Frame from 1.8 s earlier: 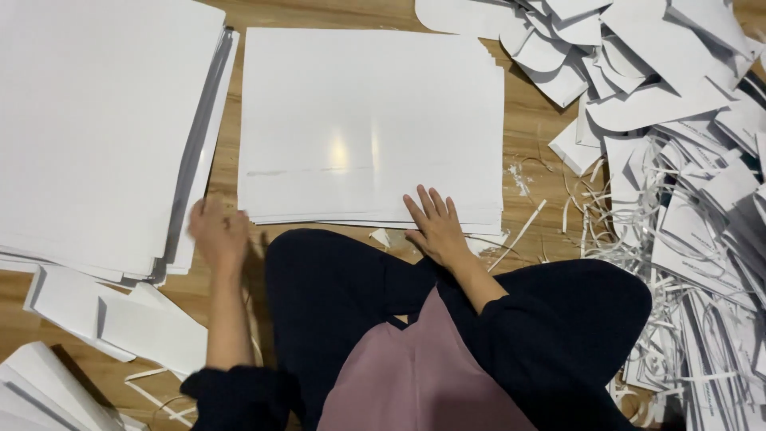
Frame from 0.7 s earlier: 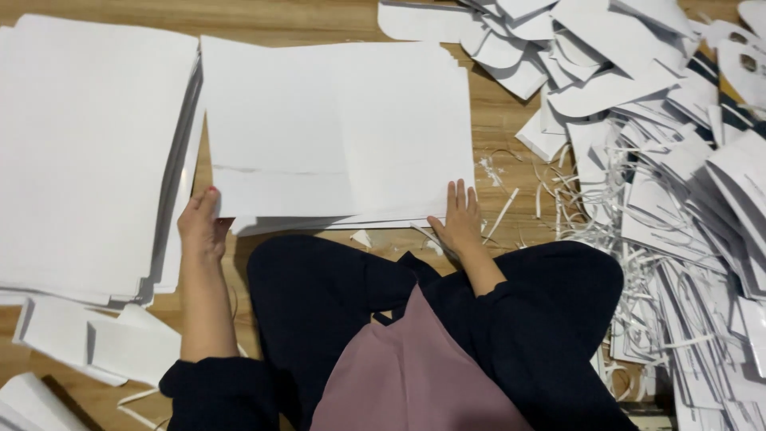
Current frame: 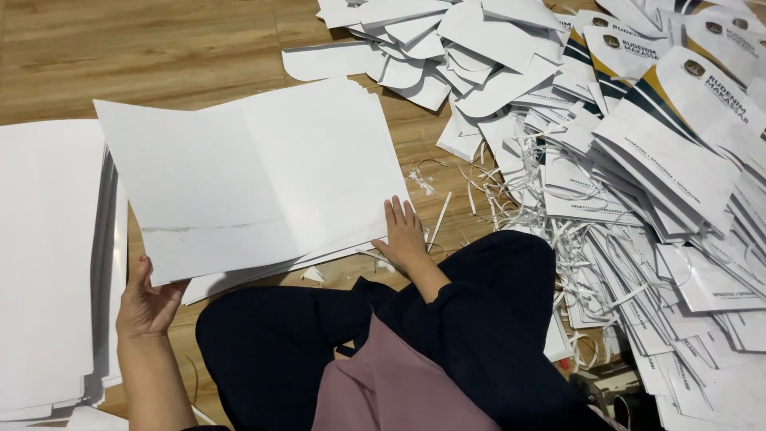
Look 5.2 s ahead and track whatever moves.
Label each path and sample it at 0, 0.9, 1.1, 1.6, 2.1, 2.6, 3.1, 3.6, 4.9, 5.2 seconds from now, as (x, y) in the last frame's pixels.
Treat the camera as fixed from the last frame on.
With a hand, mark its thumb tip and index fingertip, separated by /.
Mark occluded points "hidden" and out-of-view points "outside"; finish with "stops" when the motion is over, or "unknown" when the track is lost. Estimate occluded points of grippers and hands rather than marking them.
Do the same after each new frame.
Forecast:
white printed Rudenim Makassar folder: (257, 177) (259, 176) (262, 178) (264, 167) (278, 164) (266, 187) (306, 165) (358, 156) (320, 209) (332, 247)
white printed Rudenim Makassar folder: hidden hidden hidden hidden hidden hidden (218, 190) (247, 168) stops
left hand: (145, 263)/(153, 250) (143, 251)/(143, 259) (148, 240)/(149, 252) (179, 212)/(168, 232) (191, 221)/(177, 241) (229, 230)/(213, 254) (167, 248)/(147, 261) (349, 207)/(325, 182) (143, 211)/(159, 209) (134, 280)/(126, 278)
right hand: (374, 240)/(390, 201) (366, 245)/(383, 207) (364, 248)/(381, 207) (363, 237)/(391, 198) (292, 239)/(293, 212) (283, 245)/(267, 232) (369, 183)/(366, 202) (430, 214)/(432, 217) (398, 279)/(395, 279) (430, 257)/(431, 259)

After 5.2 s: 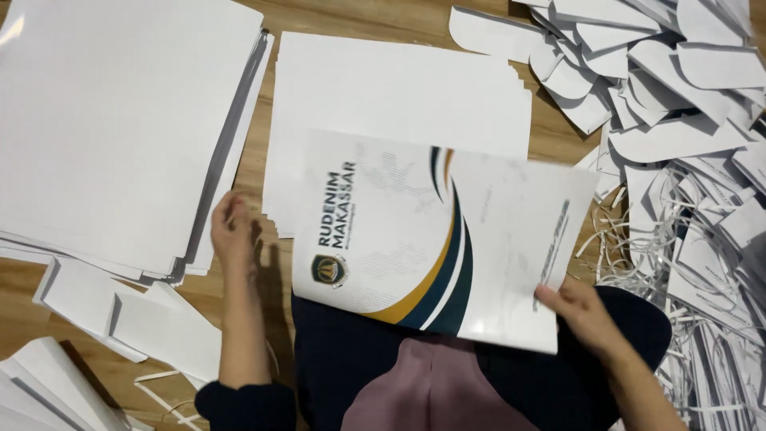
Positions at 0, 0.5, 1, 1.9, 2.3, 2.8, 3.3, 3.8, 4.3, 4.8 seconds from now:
white paper pocket with rounded corner: hidden hidden hidden hidden hidden hidden (478, 171) (466, 198) (412, 146) (364, 158)
white paper pocket with rounded corner: (165, 333) (165, 333) (165, 333) (154, 326) (119, 343) (274, 204) (454, 213) (433, 229) (355, 187) (293, 188)
white paper pocket with rounded corner: (79, 302) (79, 302) (79, 302) (79, 302) (79, 302) (79, 302) (79, 302) (88, 307) (202, 331) (54, 273)
left hand: (242, 203)/(230, 195) (260, 217)/(253, 203) (225, 232)/(204, 221) (208, 329)/(181, 340) (166, 347)/(151, 364) (298, 238)/(303, 253) (158, 230)/(92, 238) (157, 315)/(105, 329) (188, 353)/(178, 360) (84, 311)/(29, 298)
right hand: (538, 292)/(534, 292) (333, 24)/(324, 7) (461, 215)/(471, 191) (468, 233)/(478, 205) (461, 232)/(471, 203) (417, 250)/(424, 216) (513, 211)/(513, 199) (491, 232)/(494, 236) (433, 184)/(437, 189) (374, 193)/(375, 196)

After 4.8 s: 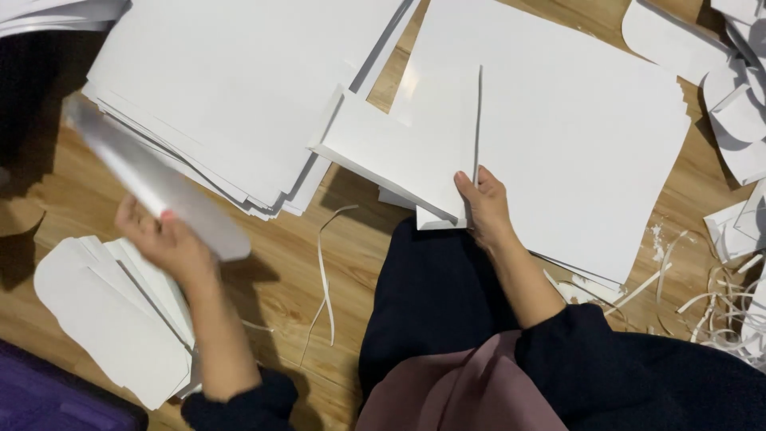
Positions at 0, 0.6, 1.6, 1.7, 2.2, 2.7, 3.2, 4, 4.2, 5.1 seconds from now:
white paper pocket with rounded corner: (461, 138) (506, 121) (511, 177) (512, 177) (510, 176) (506, 174) (507, 169) (526, 190) (529, 183) (549, 214)
white paper pocket with rounded corner: (389, 153) (427, 214) (288, 136) stops
white paper pocket with rounded corner: (156, 180) (253, 131) hidden hidden hidden hidden hidden hidden hidden hidden
left hand: (170, 219)/(130, 196) (376, 213)/(365, 201) (482, 225)/(479, 229) (483, 226)/(479, 230) (486, 226)/(482, 231) (487, 225)/(482, 230) (472, 220)/(474, 221) (477, 245)/(477, 248) (492, 237)/(489, 242) (489, 213)/(483, 206)
right hand: (461, 177)/(460, 181) (529, 176)/(528, 181) (502, 241)/(502, 239) (504, 240)/(504, 240) (506, 236)/(506, 238) (507, 234)/(509, 235) outside outside outside (596, 245)/(609, 235)

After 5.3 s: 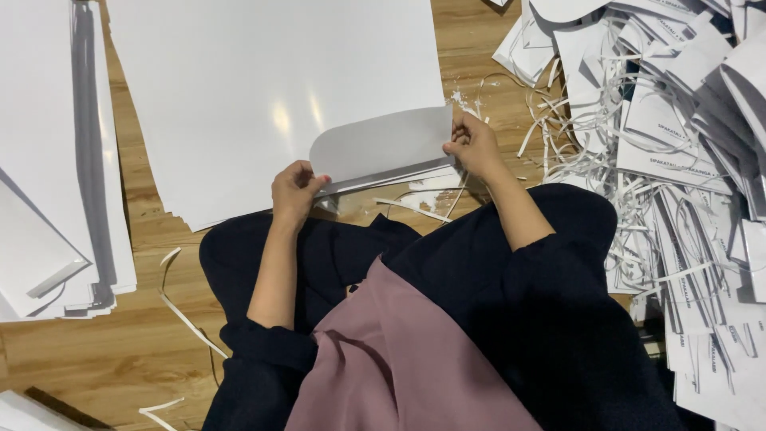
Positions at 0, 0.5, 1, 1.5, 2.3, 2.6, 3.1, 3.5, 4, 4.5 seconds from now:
left hand: (326, 179)/(319, 173) (333, 184)/(325, 181) (334, 185)/(327, 180) (334, 184)/(323, 181) (333, 186)/(324, 184) (333, 185)/(324, 182) (319, 177)/(312, 176) (320, 177)/(313, 171) (316, 177)/(309, 170) (317, 175)/(304, 164)

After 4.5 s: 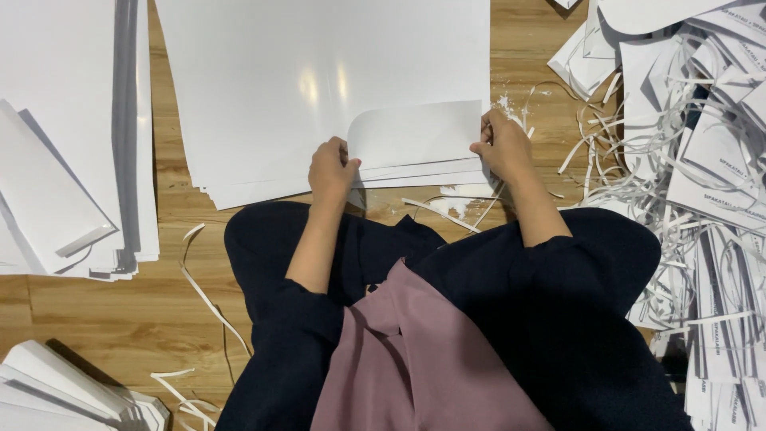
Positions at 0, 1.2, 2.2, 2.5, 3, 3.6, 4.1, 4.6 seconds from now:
left hand: (356, 162)/(344, 150) (443, 158)/(441, 127) (409, 163)/(389, 130) (441, 227)/(450, 207) (429, 244)/(422, 239) (328, 217)/(325, 206) (348, 228)/(360, 209) (408, 170)/(420, 147)
right hand: (474, 148)/(482, 133) (456, 143)/(475, 115) (556, 161)/(564, 160) (512, 219)/(516, 206) (474, 239)/(480, 231) (457, 209)/(458, 203) (358, 247)/(345, 227) (490, 148)/(495, 137)

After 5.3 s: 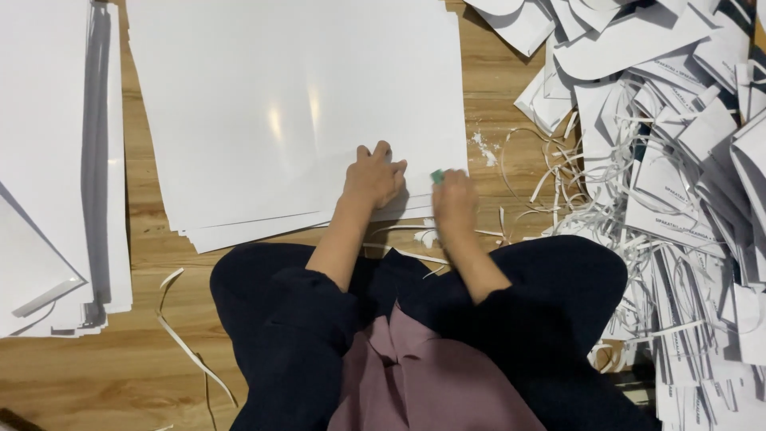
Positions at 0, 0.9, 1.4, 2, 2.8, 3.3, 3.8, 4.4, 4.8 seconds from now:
white printed Rudenim Makassar folder: (299, 102) (306, 106) (389, 100) (354, 106) (353, 114) (655, 92) hidden hidden hidden
white paper pocket with rounded corner: (407, 165) (407, 165) (467, 173) hidden hidden hidden hidden hidden hidden
white paper pocket with rounded corner: (32, 263) (32, 263) (32, 263) (32, 263) (32, 263) (32, 263) (65, 208) (357, 124) (351, 149)
small green lighter: (438, 178) (537, 212) stops
left hand: (398, 173)/(397, 173) (197, 208)/(166, 198) (279, 187)/(267, 182) (278, 155)/(257, 129) (366, 195)/(377, 150) (233, 153)/(177, 112) (117, 226)/(102, 238) (336, 188)/(301, 167) (331, 210)/(332, 206)
right hand: (438, 188)/(441, 181) (445, 191)/(460, 182) (494, 176)/(514, 165) (376, 167)/(402, 123) (388, 58)/(414, 17) (581, 122)/(623, 113) (614, 177)/(633, 154) (383, 190)/(385, 192) (345, 223)/(345, 220)

